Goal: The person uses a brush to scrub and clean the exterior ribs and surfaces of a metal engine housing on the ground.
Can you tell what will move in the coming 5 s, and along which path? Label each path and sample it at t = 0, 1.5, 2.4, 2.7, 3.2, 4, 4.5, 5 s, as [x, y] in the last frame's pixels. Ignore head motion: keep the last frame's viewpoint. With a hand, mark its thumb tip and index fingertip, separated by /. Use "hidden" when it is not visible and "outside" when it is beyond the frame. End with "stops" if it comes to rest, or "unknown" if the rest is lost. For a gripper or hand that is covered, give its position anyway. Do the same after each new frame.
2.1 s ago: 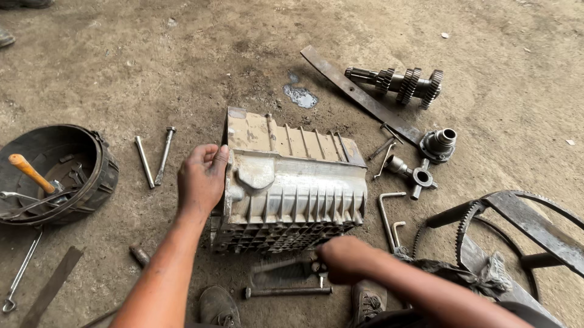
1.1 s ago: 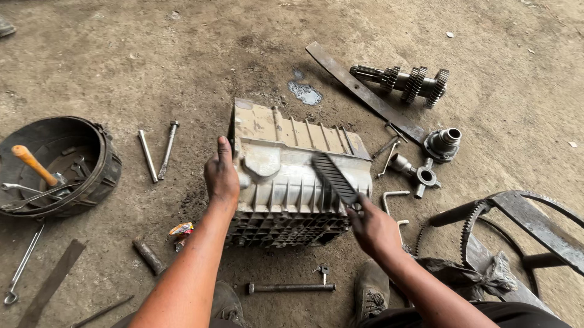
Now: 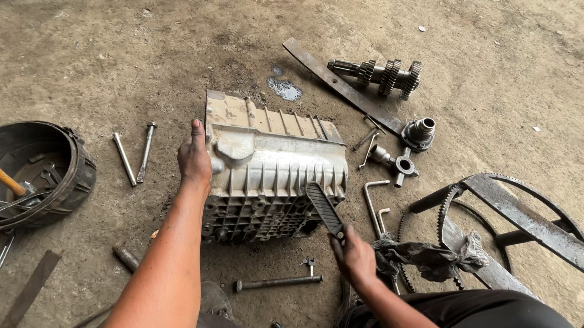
ribbed aluminium engine housing: [272, 169] [279, 172] [279, 183] [276, 186] [275, 183] [278, 187] stops
black wire brush: [328, 214] [287, 139] [227, 122] [264, 185] [266, 186] [246, 116] [236, 113] [237, 113]
left hand: [193, 122]/[211, 129] [222, 145]/[219, 157] [211, 167]/[236, 164] [210, 172]/[236, 170] [204, 166]/[228, 165] [210, 174]/[231, 175] [210, 172]/[228, 199] [212, 178]/[231, 203]
right hand: [332, 236]/[343, 230] [292, 154]/[305, 155] [239, 146]/[240, 133] [278, 220]/[277, 191] [277, 217]/[276, 191] [255, 135]/[252, 123] [247, 142]/[245, 127] [254, 134]/[247, 125]

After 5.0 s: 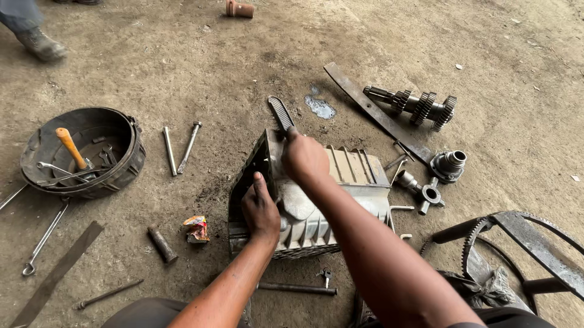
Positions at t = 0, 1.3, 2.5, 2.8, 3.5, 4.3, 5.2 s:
black wire brush: [285, 122] [320, 189] [294, 129] [311, 197] [295, 137] [296, 199] [293, 134]
left hand: [256, 175]/[267, 201] [269, 175]/[273, 193] [274, 184]/[276, 196] [269, 186]/[275, 202] [275, 189]/[278, 202] [264, 183]/[272, 194] [268, 182]/[273, 199]
right hand: [297, 142]/[290, 134] [326, 218]/[327, 195] [297, 154]/[298, 141] [318, 229]/[321, 202] [301, 160]/[302, 154] [306, 237]/[307, 205] [302, 156]/[303, 149]

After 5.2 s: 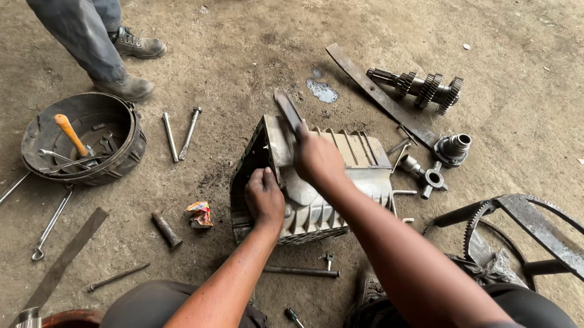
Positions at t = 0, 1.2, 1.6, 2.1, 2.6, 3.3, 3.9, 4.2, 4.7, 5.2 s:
black wire brush: [292, 118] [315, 165] [300, 123] [305, 127] [314, 143] [316, 127] [316, 124] [346, 190] [349, 156] [332, 130]
left hand: [267, 167]/[272, 184] [277, 164]/[275, 180] [280, 168]/[277, 181] [279, 171]/[276, 186] [280, 170]/[276, 183] [280, 176]/[278, 190] [280, 176]/[278, 192] [289, 154]/[268, 164] [299, 137]/[283, 143] [285, 135]/[277, 139]
right hand: [301, 140]/[302, 133] [330, 201]/[329, 176] [308, 154]/[307, 130] [317, 154]/[314, 131] [323, 171]/[324, 152] [318, 143]/[321, 137] [315, 143]/[319, 132] [354, 219]/[356, 192] [352, 185]/[357, 169] [334, 155]/[336, 142]

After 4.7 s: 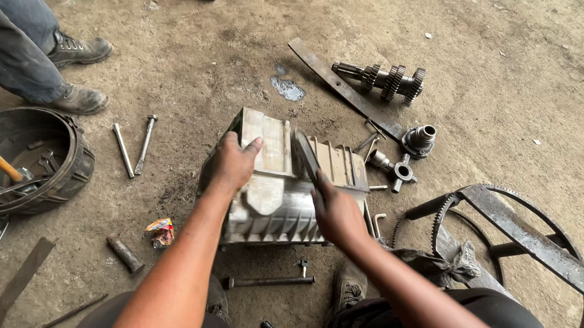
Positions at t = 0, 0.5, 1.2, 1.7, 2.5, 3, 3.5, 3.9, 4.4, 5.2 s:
black wire brush: [310, 162] [292, 134] [293, 195] [289, 197] [285, 131] [285, 133] [283, 144] [296, 204] [264, 135] [277, 193]
left hand: [257, 144]/[242, 152] [241, 144]/[233, 148] [239, 148]/[226, 158] [238, 150]/[224, 159] [240, 153]/[229, 162] [237, 151]/[230, 156] [235, 152]/[228, 160] [232, 145]/[225, 162] stops
right hand: [315, 193]/[321, 174] [296, 161]/[298, 147] [294, 219]/[303, 191] [293, 214]/[299, 188] [281, 148]/[289, 136] [280, 150]/[291, 132] [283, 171]/[293, 154] [301, 234]/[308, 203] [270, 171]/[275, 143] [288, 234]/[291, 202]

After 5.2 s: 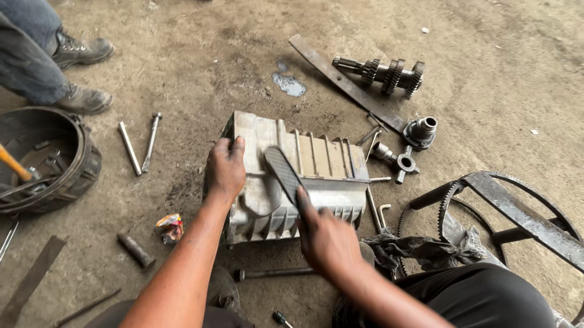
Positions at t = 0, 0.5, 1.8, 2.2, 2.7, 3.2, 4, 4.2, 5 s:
black wire brush: [288, 179] [290, 187] [297, 169] [307, 183] [301, 134] [302, 129] [319, 180] [310, 161] [311, 137]
right hand: [301, 219]/[302, 188] [302, 221]/[299, 191] [306, 207]/[311, 182] [312, 220]/[319, 188] [308, 162]/[310, 138] [307, 157]/[311, 135] [323, 213]/[328, 183] [314, 193]/[321, 170] [310, 163]/[321, 148]

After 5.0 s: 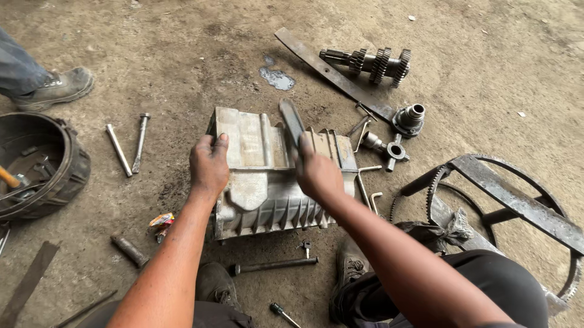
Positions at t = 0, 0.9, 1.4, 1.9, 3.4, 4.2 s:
black wire brush: [295, 128] [297, 143] [307, 169] [319, 186] [302, 161] [293, 186]
right hand: [295, 154]/[306, 140] [305, 170]/[310, 147] [318, 197]/[320, 169] [332, 219]/[333, 190] [310, 191]/[316, 164] [298, 217]/[305, 186]

